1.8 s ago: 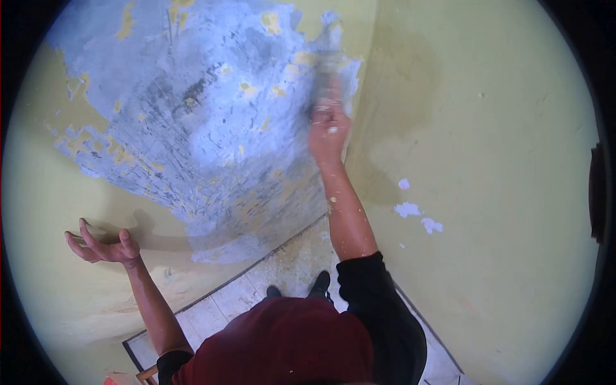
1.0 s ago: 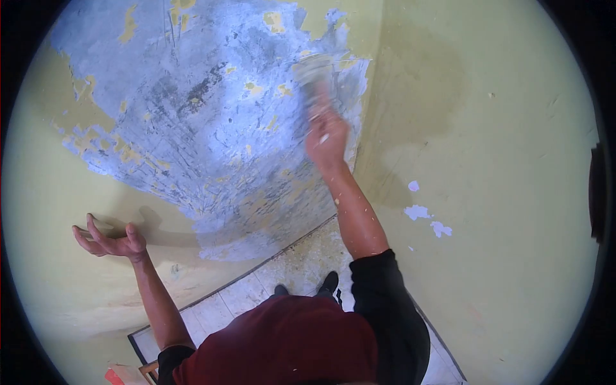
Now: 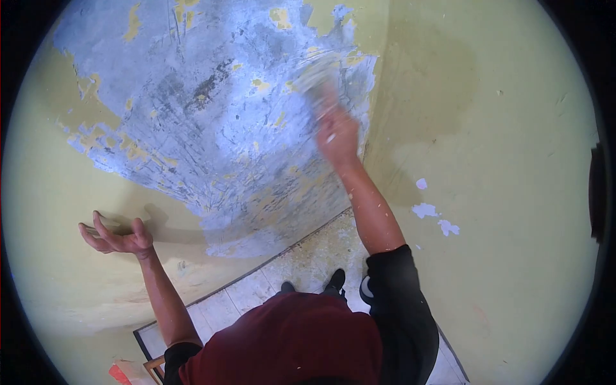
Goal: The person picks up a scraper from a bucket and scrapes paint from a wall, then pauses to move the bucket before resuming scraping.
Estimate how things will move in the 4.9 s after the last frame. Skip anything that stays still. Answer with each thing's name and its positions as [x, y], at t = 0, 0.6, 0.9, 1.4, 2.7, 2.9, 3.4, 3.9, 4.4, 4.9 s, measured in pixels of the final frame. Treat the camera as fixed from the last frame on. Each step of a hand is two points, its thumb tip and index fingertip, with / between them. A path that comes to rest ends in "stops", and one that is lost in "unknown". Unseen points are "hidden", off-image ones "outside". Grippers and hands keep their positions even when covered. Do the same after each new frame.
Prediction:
metal paint scraper: [321, 81] [287, 101] [325, 75] [350, 41] [336, 63] [345, 40] [337, 51] [341, 23] [317, 22] [318, 55]
left hand: [133, 219]/[94, 211] [133, 216]/[93, 210] [136, 219]/[94, 211] [134, 219]/[94, 212] [130, 233]/[92, 215] [130, 232]/[92, 213] [127, 237]/[92, 212] stops
right hand: [326, 116]/[327, 84] [304, 123]/[298, 98] [323, 111]/[325, 82] [329, 82]/[332, 57] [338, 99]/[343, 69] [353, 77]/[354, 43] [343, 90]/[345, 58] [351, 56]/[353, 25] [332, 60]/[327, 24] [332, 86]/[338, 56]

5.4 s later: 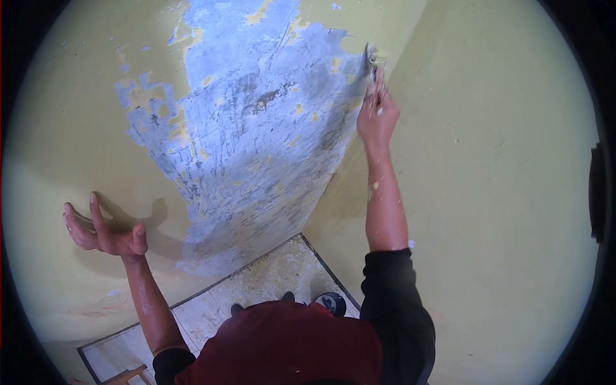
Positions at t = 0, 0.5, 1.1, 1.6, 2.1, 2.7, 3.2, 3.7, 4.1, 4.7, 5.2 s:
metal paint scraper: [375, 65] [369, 70] [366, 61] [362, 46] [354, 70] [376, 60] [370, 76] [373, 74] [381, 53] [375, 47] [352, 65]
left hand: [140, 227]/[90, 192] [139, 221]/[89, 190] [138, 230]/[90, 190] [136, 235]/[90, 191] stops
right hand: [372, 84]/[379, 69] [370, 97]/[372, 75] [367, 90]/[370, 73] [361, 73]/[366, 55] [359, 86]/[363, 70] [373, 84]/[379, 74] [376, 90]/[381, 75] [373, 96]/[379, 83] [377, 73]/[383, 63] [376, 72]/[380, 57] [358, 91]/[360, 73]

